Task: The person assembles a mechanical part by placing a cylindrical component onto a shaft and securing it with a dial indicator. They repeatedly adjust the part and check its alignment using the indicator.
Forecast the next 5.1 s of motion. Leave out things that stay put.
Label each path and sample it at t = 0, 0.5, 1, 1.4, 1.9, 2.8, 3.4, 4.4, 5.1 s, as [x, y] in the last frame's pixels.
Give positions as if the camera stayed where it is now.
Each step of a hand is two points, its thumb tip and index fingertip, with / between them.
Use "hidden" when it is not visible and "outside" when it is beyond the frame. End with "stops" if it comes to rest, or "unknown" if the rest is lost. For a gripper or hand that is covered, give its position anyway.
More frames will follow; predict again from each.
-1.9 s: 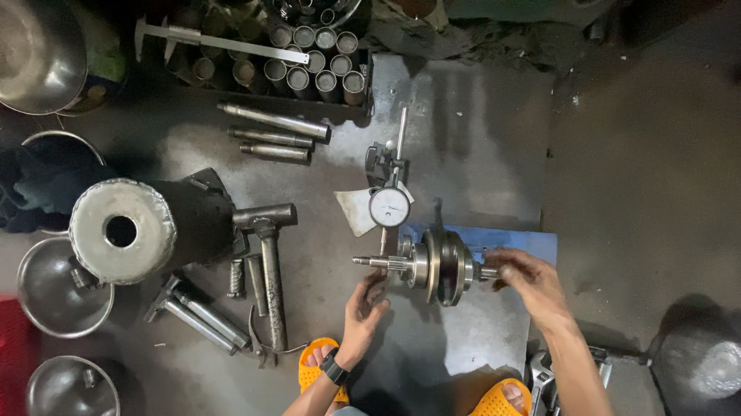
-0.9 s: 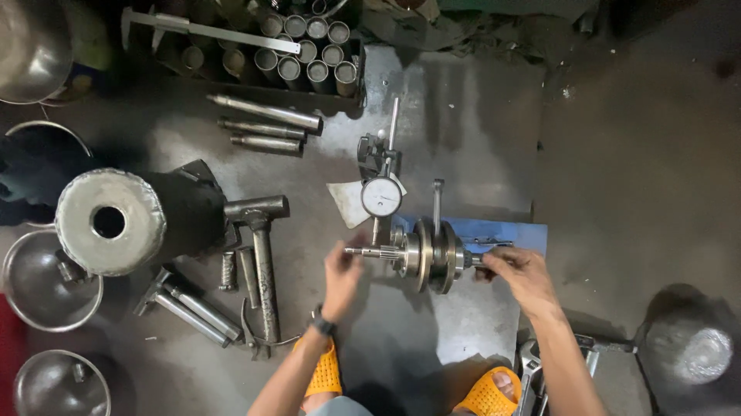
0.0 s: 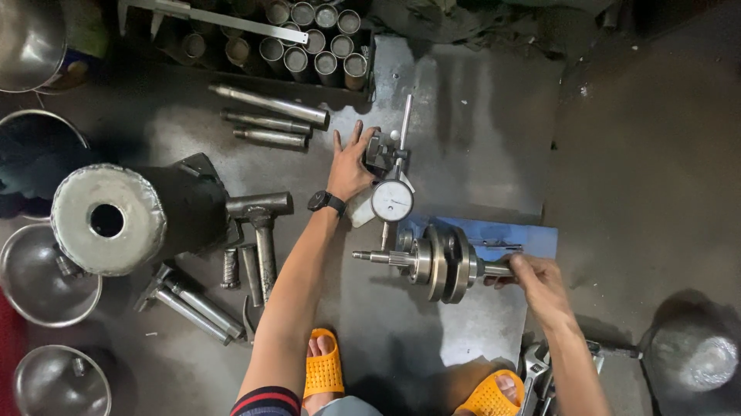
left hand: [382, 175]/[375, 128] [380, 174]/[374, 128] [382, 172]/[375, 129] [380, 170]/[376, 128] [382, 172]/[375, 128] [382, 175]/[374, 127] [380, 171]/[372, 126] [376, 278]/[375, 264] [392, 257]/[396, 253]
right hand: [510, 258]/[497, 265] [493, 281]/[495, 265] [504, 263]/[495, 252] [498, 269]/[494, 269] [491, 281]/[492, 254] [490, 280]/[493, 258] [501, 262]/[495, 265] [502, 255]/[492, 244] [474, 230]/[469, 208]

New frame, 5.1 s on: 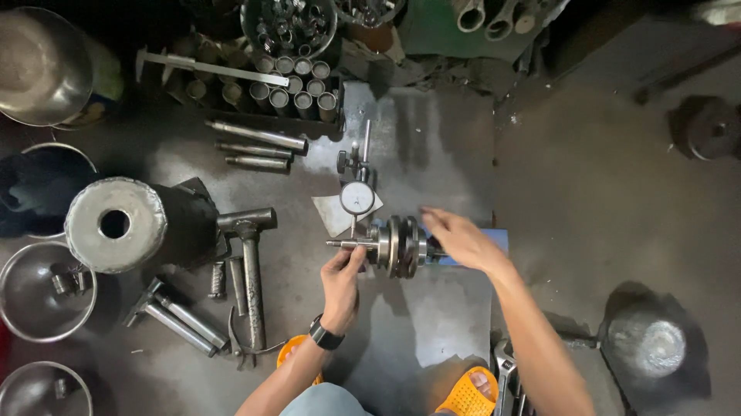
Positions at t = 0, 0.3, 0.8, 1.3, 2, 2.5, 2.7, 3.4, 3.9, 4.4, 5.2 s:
steel crankshaft with connecting rod: [401, 246] [429, 289] [493, 239] [129, 353] [100, 318] [94, 317] [97, 318] [103, 340] [166, 317] [386, 321] [396, 248]
metal-handled sledge hammer: [250, 259] [250, 259] [250, 259] [250, 259] [298, 230] [148, 259] [148, 252] [300, 207] [278, 238] stops
left hand: [363, 252]/[367, 250] [384, 281]/[385, 275] outside/[342, 249] [75, 380]/[120, 361] [72, 341]/[91, 342] [56, 334]/[88, 335] [60, 334]/[91, 337] [72, 371]/[99, 360] [125, 332]/[165, 334] outside/[248, 338] [348, 256]/[354, 246]
right hand: [428, 221]/[425, 207] [460, 278]/[440, 241] [500, 312]/[482, 251] [220, 259]/[223, 235] [256, 219]/[273, 225] [40, 314]/[51, 294] [25, 316]/[39, 296] [219, 222]/[236, 215] [204, 312]/[171, 249] [429, 351]/[433, 253] [447, 266]/[448, 250]

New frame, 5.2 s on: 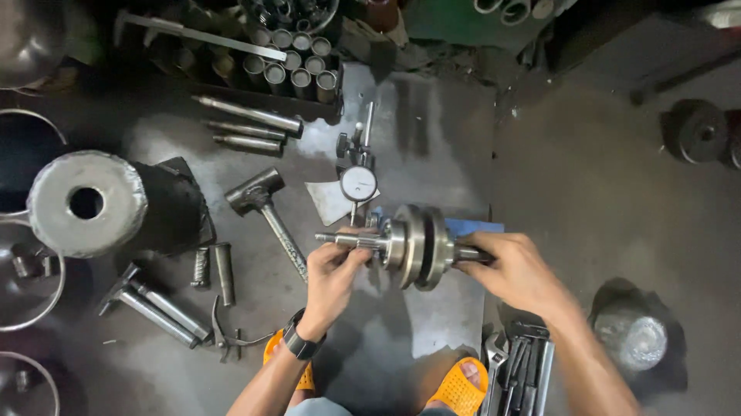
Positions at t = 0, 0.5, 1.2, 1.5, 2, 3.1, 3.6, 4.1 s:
steel crankshaft with connecting rod: [417, 246] [411, 246] [412, 246] [404, 245] stops
left hand: [368, 252]/[374, 242] [372, 254]/[372, 257] [373, 252]/[373, 245] [384, 264]/[365, 227] stops
right hand: [467, 267]/[467, 251] [451, 260]/[450, 247] [449, 259]/[447, 239] [464, 240]/[452, 255] [450, 252]/[445, 254] [451, 251]/[445, 252] [449, 249]/[443, 252] [453, 243]/[445, 250]

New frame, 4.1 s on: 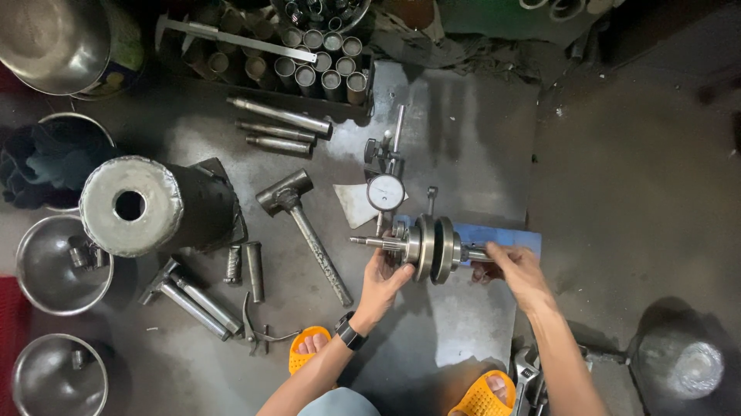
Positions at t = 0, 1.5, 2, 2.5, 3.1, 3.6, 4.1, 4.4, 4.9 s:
right hand: [488, 248]/[479, 255] [484, 256]/[478, 246] [477, 271]/[476, 246] [494, 243]/[479, 241] [484, 251]/[478, 259] [477, 269]/[481, 252] [489, 249]/[478, 257] [482, 257]/[478, 263] [480, 262]/[480, 257]

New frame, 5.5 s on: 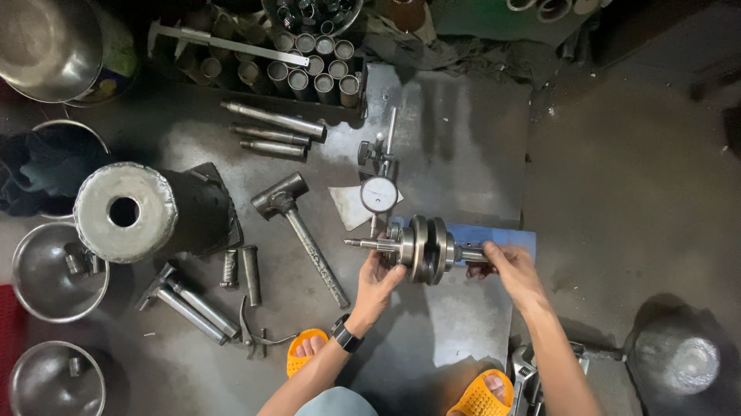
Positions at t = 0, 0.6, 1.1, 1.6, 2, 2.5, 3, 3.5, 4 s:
steel crankshaft with connecting rod: [427, 250] [428, 249] [430, 256] [538, 302] [157, 363] [108, 318] [113, 313] [117, 310] [125, 337]
metal-handled sledge hammer: [298, 225] [298, 225] [298, 225] [298, 225] [298, 225] [306, 236] [149, 269] [43, 316] [143, 269]
left hand: [403, 268]/[387, 232] [400, 267]/[389, 235] [381, 267]/[384, 267] [427, 281]/[452, 297] [52, 412]/[121, 373] [86, 346]/[108, 339] [81, 336]/[108, 326] [79, 333]/[111, 324] [98, 366]/[123, 356]
right hand: [484, 245]/[472, 258] [479, 265]/[479, 251] [448, 241]/[450, 206] [614, 364]/[586, 268] [205, 352]/[197, 273] [296, 242]/[298, 200] [118, 284]/[124, 279] outside/[19, 335] [98, 284]/[118, 275]

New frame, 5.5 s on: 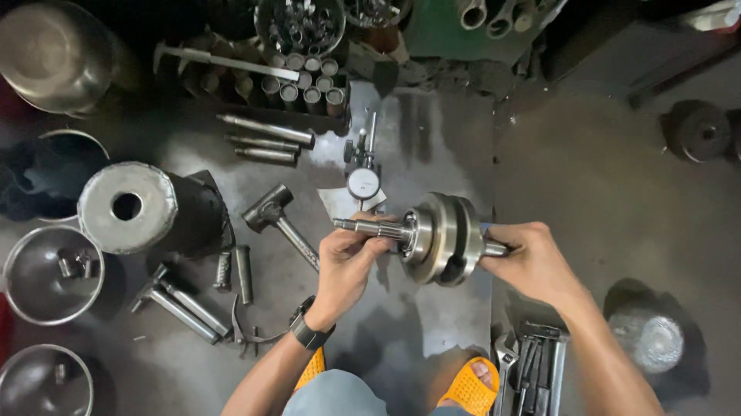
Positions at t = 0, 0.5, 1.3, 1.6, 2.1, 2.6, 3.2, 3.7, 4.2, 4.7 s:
steel crankshaft with connecting rod: [442, 239] [407, 238] [406, 236] [404, 238] stops
left hand: [387, 242]/[392, 232] [366, 248]/[370, 246] [368, 246]/[369, 244] [386, 252]/[373, 228] [385, 253]/[371, 227] [383, 257]/[371, 232] [382, 254]/[368, 229] [383, 255]/[369, 228] [382, 255]/[373, 231] [382, 257]/[373, 232]
right hand: [478, 257]/[477, 245] [446, 248]/[443, 232] [444, 248]/[442, 230] [451, 236]/[446, 249] [446, 247]/[445, 241] [446, 248]/[445, 243] [444, 241]/[439, 245] [440, 254]/[442, 237] [445, 243]/[441, 246] [446, 238]/[440, 232]

